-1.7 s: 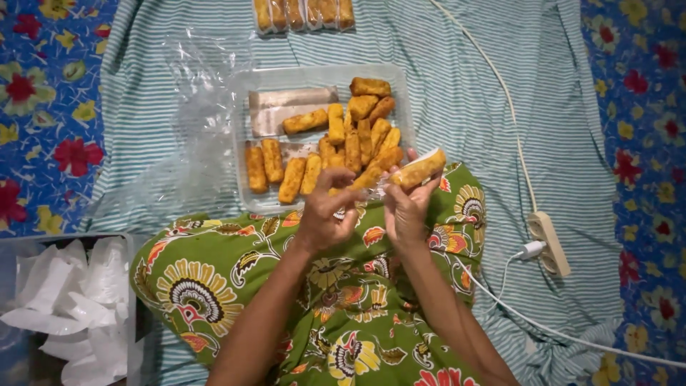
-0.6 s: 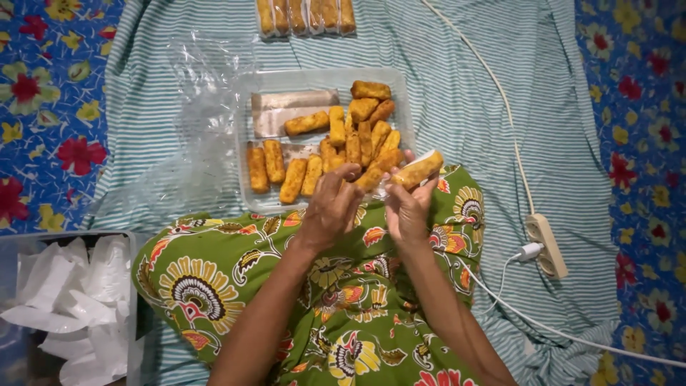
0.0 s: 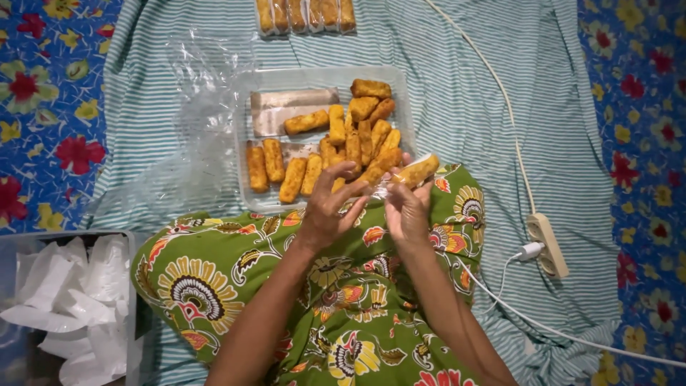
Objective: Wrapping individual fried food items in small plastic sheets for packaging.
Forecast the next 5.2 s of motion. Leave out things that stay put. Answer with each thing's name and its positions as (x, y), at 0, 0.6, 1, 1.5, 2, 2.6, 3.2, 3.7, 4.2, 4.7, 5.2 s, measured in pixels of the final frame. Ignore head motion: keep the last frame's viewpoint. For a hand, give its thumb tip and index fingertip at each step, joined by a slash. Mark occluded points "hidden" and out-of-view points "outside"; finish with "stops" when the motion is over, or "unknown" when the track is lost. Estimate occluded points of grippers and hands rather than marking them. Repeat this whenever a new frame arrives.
left hand: (366, 195)/(366, 185) (373, 199)/(368, 194) (368, 200)/(365, 196) (372, 210)/(364, 207) (371, 211)/(357, 211) (367, 210)/(349, 208) (341, 178)/(352, 181) (358, 199)/(356, 193) (370, 206)/(367, 188) (369, 204)/(367, 187) (371, 210)/(364, 207)
right hand: (385, 187)/(423, 158) (385, 187)/(418, 158) (388, 187)/(423, 157) (378, 192)/(413, 162) (380, 192)/(414, 163) (400, 185)/(434, 159) (399, 188)/(432, 160) (399, 186)/(428, 162) (392, 189)/(419, 167) stops

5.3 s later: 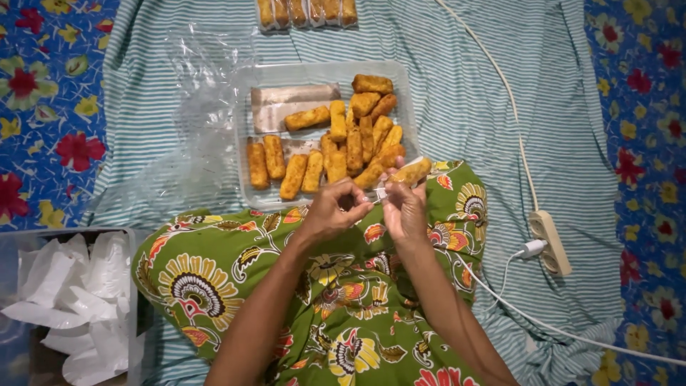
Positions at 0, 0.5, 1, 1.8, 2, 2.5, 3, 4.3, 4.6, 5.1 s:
fried roll in a clear plastic wrapper with white paper liner: (409, 172) (406, 170) (406, 172) (416, 169) (412, 169) (408, 171) (408, 169) (424, 166) stops
left hand: (370, 209)/(363, 206) (371, 212)/(363, 208) (371, 213)/(362, 211) (371, 210)/(367, 196) (371, 211)/(369, 202) (370, 217)/(363, 211) (370, 212)/(363, 207) (358, 201)/(345, 200) (348, 191)/(336, 193) (296, 163)/(284, 162)
right hand: (384, 189)/(413, 167) (382, 188)/(410, 162) (382, 189)/(408, 166) (392, 183)/(423, 157) (386, 184)/(419, 156) (382, 188)/(417, 162) (381, 187)/(419, 154) (401, 183)/(430, 158) stops

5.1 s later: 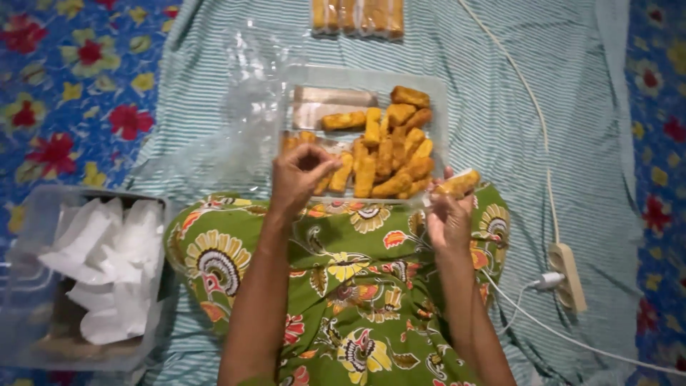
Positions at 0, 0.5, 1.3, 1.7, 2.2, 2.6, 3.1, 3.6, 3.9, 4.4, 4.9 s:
fried roll in a clear plastic wrapper with white paper liner: (457, 186) (448, 186) (441, 182) (441, 182) (438, 184) (439, 183) (439, 172) (433, 174) (434, 174) (437, 176) (439, 174)
left hand: (339, 164)/(328, 161) (181, 109)/(170, 105) (192, 105)/(178, 109) (173, 108)/(175, 108) (178, 112)/(180, 105) (223, 102)/(216, 83) (385, 177)/(382, 161) (401, 200)/(398, 194) (401, 200)/(400, 192) (401, 203)/(405, 197) (405, 199)/(401, 205)
right hand: (431, 200)/(462, 179) (426, 201)/(459, 177) (419, 200)/(450, 175) (418, 200)/(449, 176) (416, 201)/(448, 175) (415, 200)/(449, 174) (411, 192)/(450, 161) (406, 194)/(448, 160) (407, 195)/(449, 160) (408, 195)/(453, 165) (408, 189)/(448, 166)

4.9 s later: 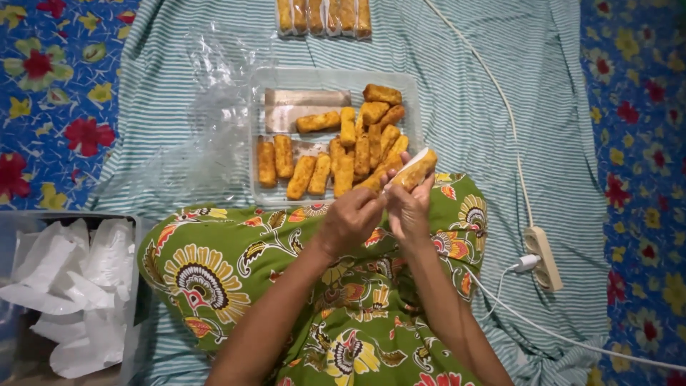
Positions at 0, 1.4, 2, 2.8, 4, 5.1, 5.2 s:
fried roll in a clear plastic wrapper with white paper liner: (413, 172) (399, 177) (395, 178) (392, 181) (414, 173) stops
left hand: (380, 200)/(377, 206) (377, 214)/(372, 200) (378, 222)/(374, 206) (374, 214)/(370, 208) (371, 198)/(371, 201) (379, 204)/(381, 201) (378, 202)/(384, 198)
right hand: (383, 189)/(420, 162) (407, 173)/(415, 158) (406, 176)/(405, 159) (397, 178)/(400, 165) (419, 177)/(416, 172) (415, 179)/(423, 170) (414, 180)/(420, 170)

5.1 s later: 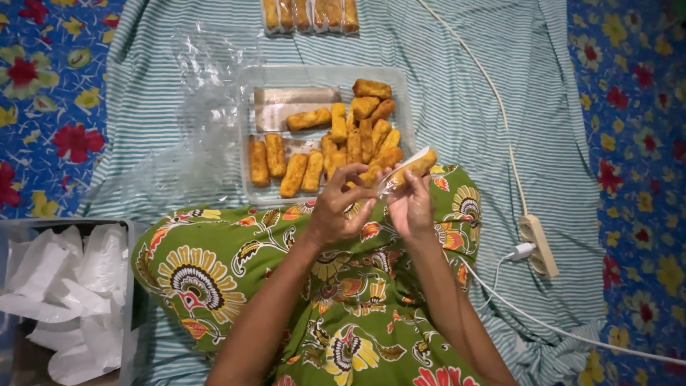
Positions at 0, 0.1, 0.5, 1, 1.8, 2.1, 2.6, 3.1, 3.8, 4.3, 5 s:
left hand: (374, 198)/(375, 195) (372, 196)/(378, 192) (376, 196)/(383, 177) (382, 198)/(384, 186) (372, 198)/(386, 177) (378, 199)/(388, 175) (386, 204)/(390, 174) (387, 205)/(390, 180) (367, 196)/(382, 192) (375, 201)/(376, 198) (371, 193)/(370, 194)
right hand: (408, 173)/(416, 163) (408, 173)/(414, 163) (413, 170)/(418, 162) (410, 172)/(415, 167) (411, 170)/(419, 163) (411, 170)/(419, 164) (411, 168)/(412, 163) (390, 181)/(416, 164) (386, 183)/(406, 164) (412, 171)/(400, 169) (411, 173)/(393, 164)

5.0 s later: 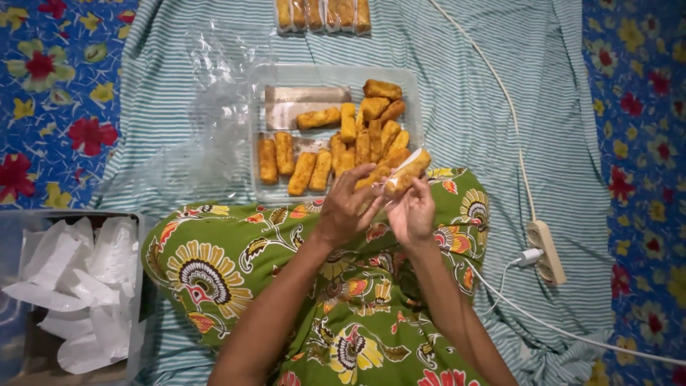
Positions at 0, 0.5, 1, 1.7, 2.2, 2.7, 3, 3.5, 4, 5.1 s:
left hand: (380, 194)/(379, 195) (377, 194)/(374, 193) (380, 191)/(379, 176) (378, 188)/(378, 192) (377, 191)/(384, 188) (382, 188)/(385, 193) (375, 198)/(381, 196) (377, 193)/(378, 189) (375, 192)/(380, 196) (387, 200)/(383, 194)
right hand: (420, 175)/(401, 166) (381, 204)/(414, 161) (387, 201)/(417, 165) (387, 198)/(419, 164) (387, 201)/(421, 165) (386, 194)/(421, 165) (390, 193)/(428, 162) (382, 194)/(423, 163) (382, 195)/(416, 166) (411, 176)/(413, 163)

